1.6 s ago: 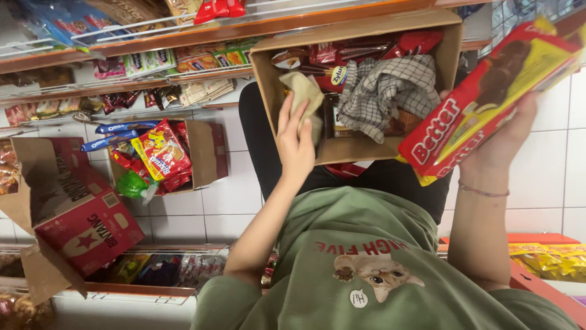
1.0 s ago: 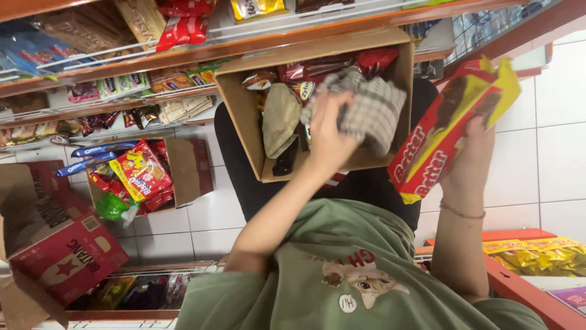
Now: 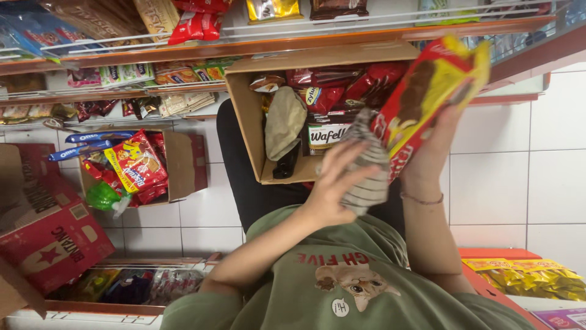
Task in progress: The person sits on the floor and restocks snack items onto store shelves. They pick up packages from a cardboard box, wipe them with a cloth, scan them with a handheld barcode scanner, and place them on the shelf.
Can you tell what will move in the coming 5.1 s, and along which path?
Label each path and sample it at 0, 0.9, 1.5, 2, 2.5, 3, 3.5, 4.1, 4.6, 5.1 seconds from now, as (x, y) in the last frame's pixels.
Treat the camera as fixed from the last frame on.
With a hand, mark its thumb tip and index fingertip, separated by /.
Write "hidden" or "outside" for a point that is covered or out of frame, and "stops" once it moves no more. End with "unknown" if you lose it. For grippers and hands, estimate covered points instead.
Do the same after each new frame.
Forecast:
red and yellow Better biscuit pack: (428, 103) (406, 96) (385, 176) (403, 144) (399, 140) (382, 136) (390, 140) (394, 127) (441, 62) outside
checkered cloth: (363, 167) (371, 154) (349, 113) (356, 142) stops
black barcode scanner: (287, 162) (287, 162) (287, 162) (282, 151) (275, 136) (297, 145) (331, 162) (346, 141) (359, 87) (444, 36)
left hand: (363, 192)/(367, 159) (382, 222)/(400, 196) (354, 161)/(352, 122) (290, 168)/(281, 148) (254, 161)/(246, 127) (301, 186)/(296, 152) (329, 183)/(318, 155) (359, 185)/(372, 121) (389, 149)/(413, 52) (518, 107)/outside
right hand: (454, 109)/(462, 75) (424, 122)/(392, 98) (407, 186)/(362, 164) (424, 160)/(408, 162) (421, 144)/(383, 134) (408, 130)/(370, 127) (418, 124)/(385, 124) (404, 148)/(417, 87) (471, 168)/(470, 97) outside

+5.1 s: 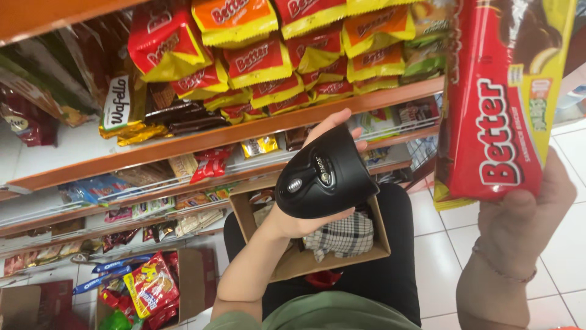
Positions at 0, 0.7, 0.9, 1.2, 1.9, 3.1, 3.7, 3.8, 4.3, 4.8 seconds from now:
red and yellow Better biscuit pack: (502, 92) (501, 37) (491, 16) outside outside hidden hidden hidden hidden hidden
checkered cloth: (341, 235) (341, 235) (341, 235) (341, 235) (341, 235) (341, 235) (326, 236) (333, 236) (321, 242) (263, 262)
black barcode scanner: (325, 174) (352, 82) (353, 50) (354, 29) (360, 52) (281, 215) (262, 240) stops
brown Wafello wafer pack: (286, 238) (286, 238) (286, 238) (286, 238) (286, 238) (286, 238) (286, 238) (286, 238) (286, 238) (297, 232)
left hand: (360, 212)/(345, 126) (379, 122)/(360, 50) (380, 99)/(381, 61) (384, 76)/(386, 28) (391, 101)/(395, 56) (299, 236)/(288, 218) (278, 254)/(274, 246) stops
right hand: (522, 200)/(509, 138) outside/(546, 84) (574, 75)/(534, 74) (504, 41)/(518, 12) (480, 4)/(518, 4) (383, 169)/(396, 174) (343, 243)/(327, 221) (352, 239)/(339, 224) (327, 239)/(321, 220) (323, 230)/(315, 213)

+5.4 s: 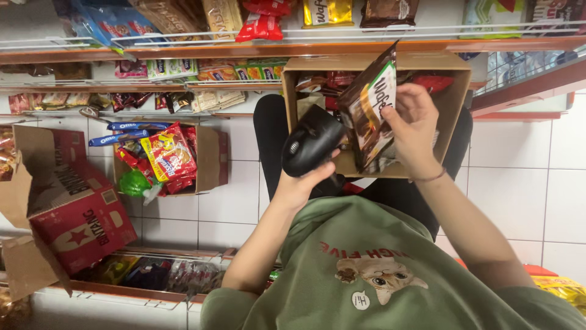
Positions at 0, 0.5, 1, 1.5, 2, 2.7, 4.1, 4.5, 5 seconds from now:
black barcode scanner: (312, 141) (346, 150) (387, 193) (352, 156) (289, 126) (157, 109) outside outside (272, 100)
brown Wafello wafer pack: (371, 108) (392, 129) (391, 110) (380, 115) (333, 111) outside outside outside outside
left hand: (333, 168)/(325, 133) (356, 184)/(353, 141) (364, 212)/(376, 174) (355, 190)/(352, 143) (302, 166)/(306, 126) (203, 138)/(183, 53) outside (242, 21)/outside (291, 126)/(289, 108)
right hand: (381, 109)/(394, 87) (420, 124)/(383, 116) (427, 86)/(386, 87) (396, 100)/(364, 110) (366, 121)/(350, 72) (287, 57)/outside outside outside (356, 66)/(369, 44)

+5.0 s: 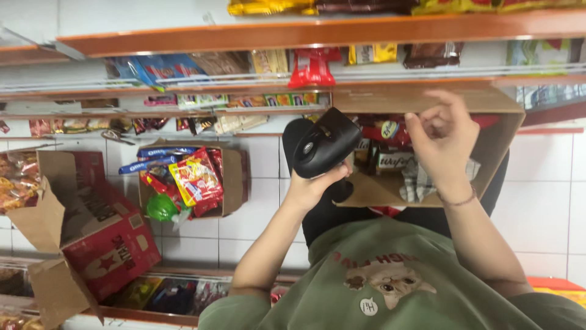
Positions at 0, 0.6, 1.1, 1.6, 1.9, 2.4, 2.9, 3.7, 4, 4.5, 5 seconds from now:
black barcode scanner: (325, 144) (335, 168) (340, 164) (361, 178) (384, 180) (341, 175) (322, 188) (129, 149) (13, 72) (2, 35) (1, 24)
red Zyluc stick pack: (394, 131) (392, 138) (412, 142) (432, 165) (407, 166) (395, 151) (369, 142) (93, 15) outside outside outside
left hand: (345, 170)/(343, 152) (353, 186)/(348, 175) (357, 182)/(352, 171) (376, 205)/(373, 167) (400, 215)/(395, 160) (352, 197)/(340, 169) (335, 212)/(320, 177) (164, 158)/(102, 113) (70, 90)/outside (50, 66)/(21, 39) (48, 63)/(35, 47)
right hand: (411, 112)/(427, 94) (380, 148)/(386, 127) (397, 159)/(397, 133) (474, 180)/(449, 158) (428, 205)/(402, 182) (388, 186)/(381, 155) (362, 182)/(366, 134) (156, 114)/(133, 68) (67, 46)/outside (27, 3)/outside (48, 19)/outside

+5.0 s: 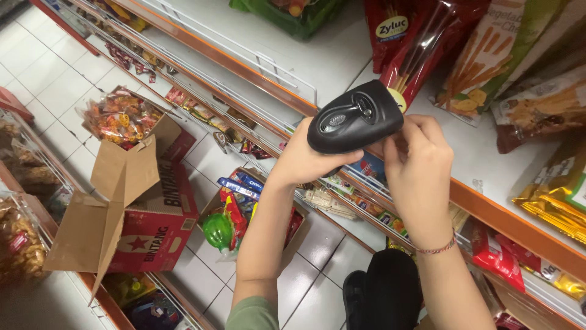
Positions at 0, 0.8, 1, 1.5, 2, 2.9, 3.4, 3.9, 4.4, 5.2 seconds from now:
black barcode scanner: (354, 117) (427, 290) outside outside outside outside outside outside outside outside
red Zyluc stick pack: (423, 50) (398, 77) stops
white and brown Sesame stick pack: outside outside outside outside outside (486, 319) outside outside outside outside
left hand: (358, 157)/(356, 139) (436, 322)/(430, 279) outside outside outside outside outside outside outside outside
right hand: (389, 138)/(394, 122) (471, 305)/(483, 290) outside outside outside (480, 308)/(480, 303) outside outside outside outside

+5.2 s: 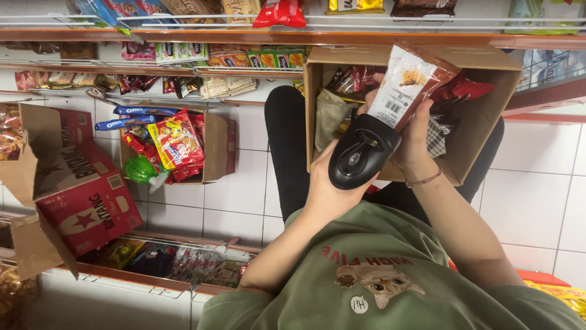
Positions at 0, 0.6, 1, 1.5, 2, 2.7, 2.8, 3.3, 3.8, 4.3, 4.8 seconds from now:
black barcode scanner: (363, 151) (303, 133) (284, 145) (215, 132) (118, 77) outside outside outside outside (146, 27) (302, 124)
white and brown Sesame stick pack: (407, 90) (371, 120) (328, 128) (238, 95) outside outside outside outside outside outside hidden
left hand: (377, 171)/(366, 149) (326, 156)/(323, 131) (297, 178)/(305, 135) (239, 165)/(214, 107) (147, 103)/(116, 64) outside outside outside outside (179, 55)/(162, 27) (311, 150)/(306, 140)
right hand: (435, 104)/(376, 78) (360, 149)/(355, 109) (349, 158)/(331, 161) (266, 133)/(259, 84) (144, 47)/outside outside outside outside outside (215, 83)/(201, 18) (362, 134)/(372, 94)

